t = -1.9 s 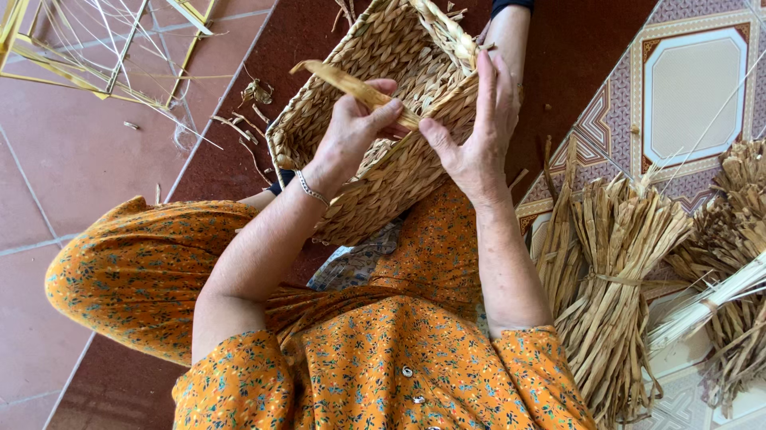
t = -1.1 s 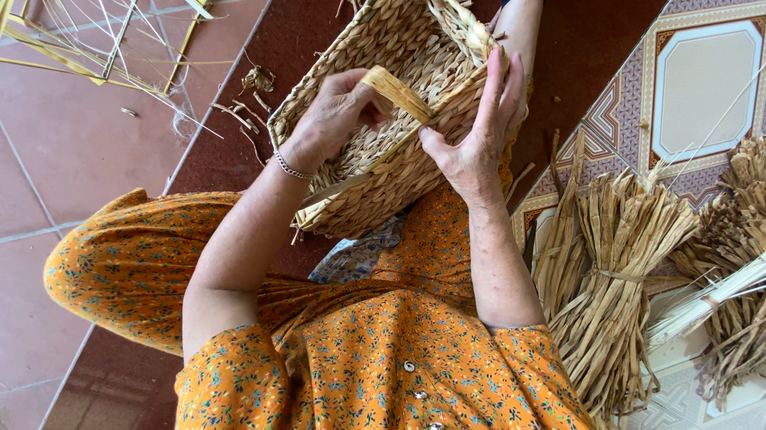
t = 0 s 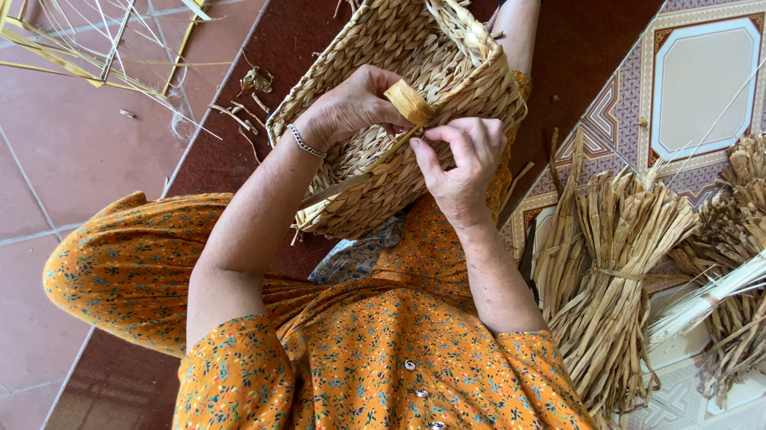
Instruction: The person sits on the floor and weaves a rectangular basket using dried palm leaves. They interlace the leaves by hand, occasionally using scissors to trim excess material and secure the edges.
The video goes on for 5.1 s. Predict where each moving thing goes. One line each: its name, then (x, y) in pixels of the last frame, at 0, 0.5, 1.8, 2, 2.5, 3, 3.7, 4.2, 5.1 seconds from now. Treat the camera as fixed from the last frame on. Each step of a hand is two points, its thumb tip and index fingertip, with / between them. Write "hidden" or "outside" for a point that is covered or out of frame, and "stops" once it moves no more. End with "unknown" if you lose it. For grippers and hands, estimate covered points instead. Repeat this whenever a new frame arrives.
wide dried leaf strip: (406, 98) (425, 162) (423, 172) (413, 171) (376, 98) (386, 115) (379, 110) (393, 113) (395, 116)
left hand: (415, 122)/(421, 106) (413, 127)/(413, 112) (421, 125)/(415, 92) (407, 162)/(418, 117) (382, 102)/(359, 68) (366, 112)/(352, 105) (376, 117)/(383, 106) (395, 131)/(403, 103) (397, 133)/(414, 107)
right hand: (411, 139)/(432, 137) (444, 198)/(448, 203) (419, 185)/(424, 191) (405, 192)/(418, 195) (420, 122)/(432, 86) (413, 141)/(438, 86) (413, 142)/(436, 88) (413, 143)/(439, 90) (405, 150)/(412, 140)

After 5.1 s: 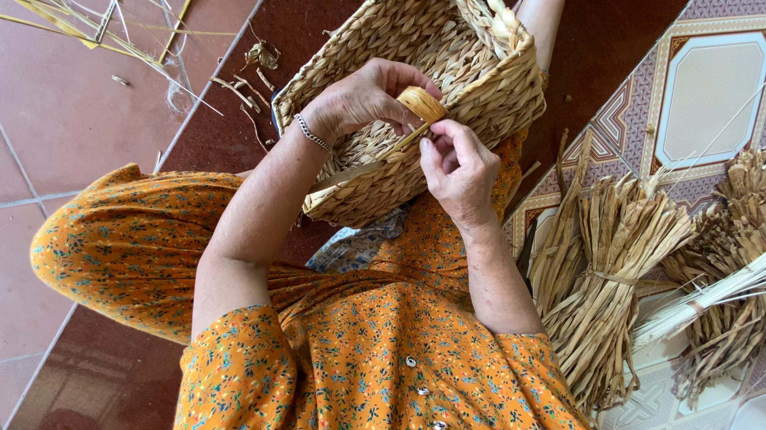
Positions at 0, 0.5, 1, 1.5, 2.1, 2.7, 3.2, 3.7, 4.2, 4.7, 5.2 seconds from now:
wide dried leaf strip: (418, 102) (432, 133) (434, 149) (428, 148) (386, 116) (406, 124) (402, 120) (406, 124) (409, 121) (421, 159) (413, 148)
left hand: (418, 120)/(438, 94) (415, 117)/(426, 100) (425, 122)/(422, 116) (412, 135)/(413, 125) (411, 120)/(411, 122) (403, 112)/(403, 100) (390, 118)/(392, 109) (400, 138)/(414, 113) (408, 133)/(415, 109) (414, 146)/(417, 125) (406, 142)/(408, 125)
right hand: (425, 138)/(434, 128) (452, 160)/(453, 163) (443, 163)/(437, 162) (420, 166)/(425, 179) (427, 131)/(422, 123) (415, 144)/(439, 101) (414, 146)/(442, 98) (413, 147)/(428, 135) (410, 148)/(416, 144) (433, 183)/(432, 186) (411, 162)/(417, 176)

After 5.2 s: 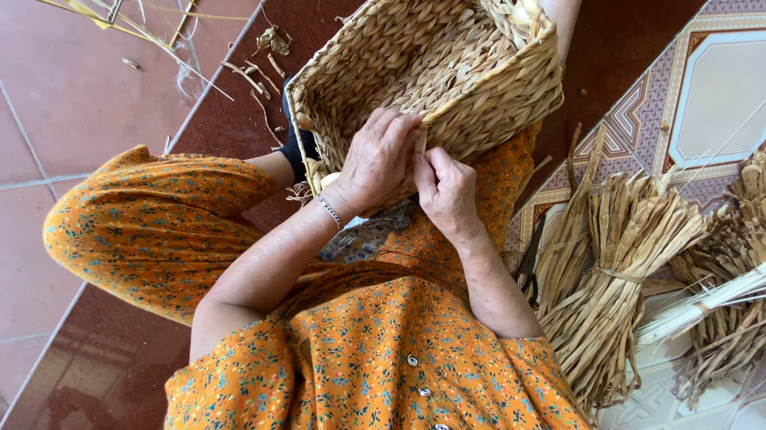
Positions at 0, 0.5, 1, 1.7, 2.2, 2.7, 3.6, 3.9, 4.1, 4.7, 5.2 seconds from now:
wide dried leaf strip: (420, 143) (419, 144) (409, 125) (417, 140) (414, 131) (416, 130) (414, 140) (422, 152) (416, 153) (418, 147) (418, 144)
narrow dried leaf strip: hidden hidden hidden hidden hidden hidden hidden hidden hidden (294, 178) (384, 129)
left hand: (413, 137)/(417, 119) (393, 157)/(413, 121) (402, 119)/(406, 107) (406, 146)/(407, 138) (406, 125)/(408, 120) (411, 130)/(416, 120) (410, 152)/(418, 112) (401, 154)/(411, 136) (400, 155)/(409, 136) (388, 165)/(397, 146) (356, 110)/(360, 104)
right hand: (418, 158)/(424, 171) (415, 157)/(424, 172) (423, 138)/(433, 114) (409, 153)/(432, 143) (410, 152)/(419, 148) (409, 152)/(414, 148) (415, 145)/(418, 148) (429, 163)/(427, 163) (418, 165)/(421, 169) (417, 151)/(425, 165) (416, 155)/(426, 162)

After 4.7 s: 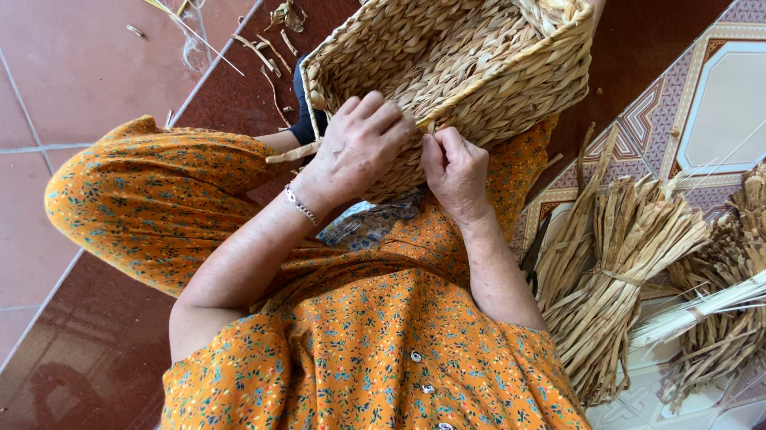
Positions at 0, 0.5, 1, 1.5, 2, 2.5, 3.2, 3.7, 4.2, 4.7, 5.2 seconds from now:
narrow dried leaf strip: (299, 152) (396, 105) (389, 91) (393, 104) (403, 97) (403, 105) (404, 103) (408, 111) (465, 165) (451, 154) (461, 156)
left hand: (398, 144)/(409, 124) (366, 83)/(371, 77) (387, 79)/(391, 68) (407, 89)/(415, 93) (417, 109)/(424, 90) (428, 119)/(430, 102) (425, 104)/(430, 94) (415, 117)/(430, 73) (421, 132)/(428, 113) (432, 130)/(428, 119) (427, 131)/(429, 102)
right hand: (428, 131)/(436, 146) (427, 135)/(437, 143) (429, 123)/(447, 131) (430, 127)/(450, 132) (430, 128)/(442, 127) (431, 128)/(439, 121) (428, 130)/(438, 121) (438, 131)/(443, 129) (510, 199)/(507, 206) (462, 179)/(466, 176) (491, 168)/(488, 200)

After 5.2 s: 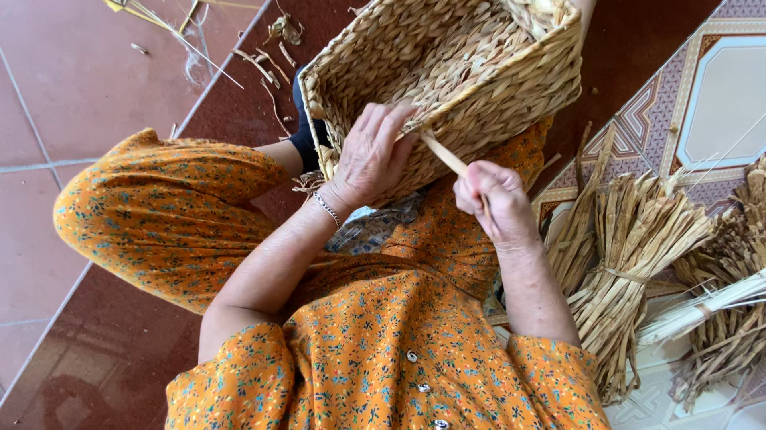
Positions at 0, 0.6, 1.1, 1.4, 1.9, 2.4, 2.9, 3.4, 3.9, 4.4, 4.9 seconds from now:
narrow dried leaf strip: (448, 158) (393, 63) (388, 94) (389, 93) (399, 103) (408, 113) (459, 164) (447, 165) (441, 182) (396, 124) (393, 123)
left hand: (413, 134)/(413, 105) (405, 97)/(374, 29) (368, 59)/(368, 53) (380, 80)/(396, 79) (411, 115)/(413, 100) (415, 117)/(422, 112) (415, 133)/(407, 102) (420, 135)/(421, 119) (424, 131)/(417, 127) (376, 119)/(379, 103) (372, 116)/(371, 94)
right hand: (477, 168)/(477, 200) (428, 135)/(437, 129) (436, 136)/(437, 135) (428, 139)/(432, 132) (429, 132)/(443, 135) (424, 137)/(433, 129) (492, 196)/(499, 199) (467, 183)/(460, 188) (447, 202)/(450, 215) (417, 159)/(420, 149) (421, 146)/(436, 132)

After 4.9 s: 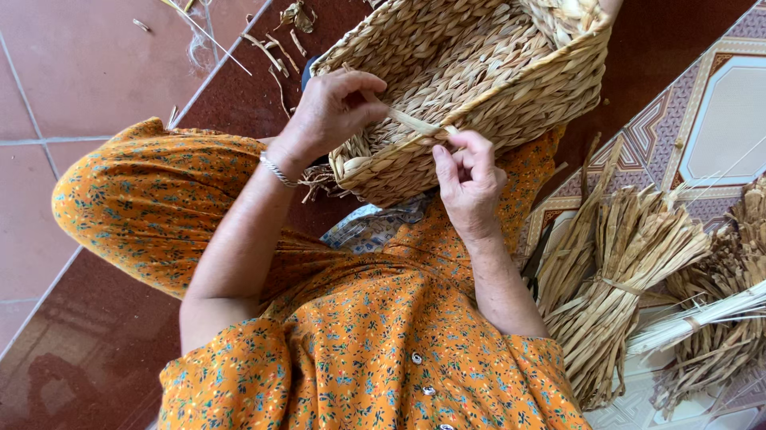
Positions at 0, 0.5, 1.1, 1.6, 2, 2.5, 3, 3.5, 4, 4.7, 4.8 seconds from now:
narrow dried leaf strip: (408, 119) (410, 114) (413, 116) (416, 116) (417, 117) (422, 123) (426, 169) (420, 155) (417, 165) (396, 100) (400, 100)
left hand: (387, 110)/(388, 88) (396, 107)/(402, 106) (415, 130)/(420, 109) (416, 130)/(425, 110) (420, 129)/(421, 117) (418, 125)/(427, 126) (418, 141)/(421, 132) (415, 145)/(416, 129) (422, 140)/(414, 134) (406, 103)/(408, 93) (403, 101)/(384, 61)
right hand: (437, 145)/(454, 132) (430, 141)/(454, 152) (425, 145)/(447, 154) (418, 149)/(427, 143) (418, 149)/(427, 147) (426, 160)/(430, 167) (434, 196)/(439, 193) (423, 166)/(430, 178) (410, 181)/(417, 198) (429, 151)/(443, 148) (426, 150)/(439, 152)

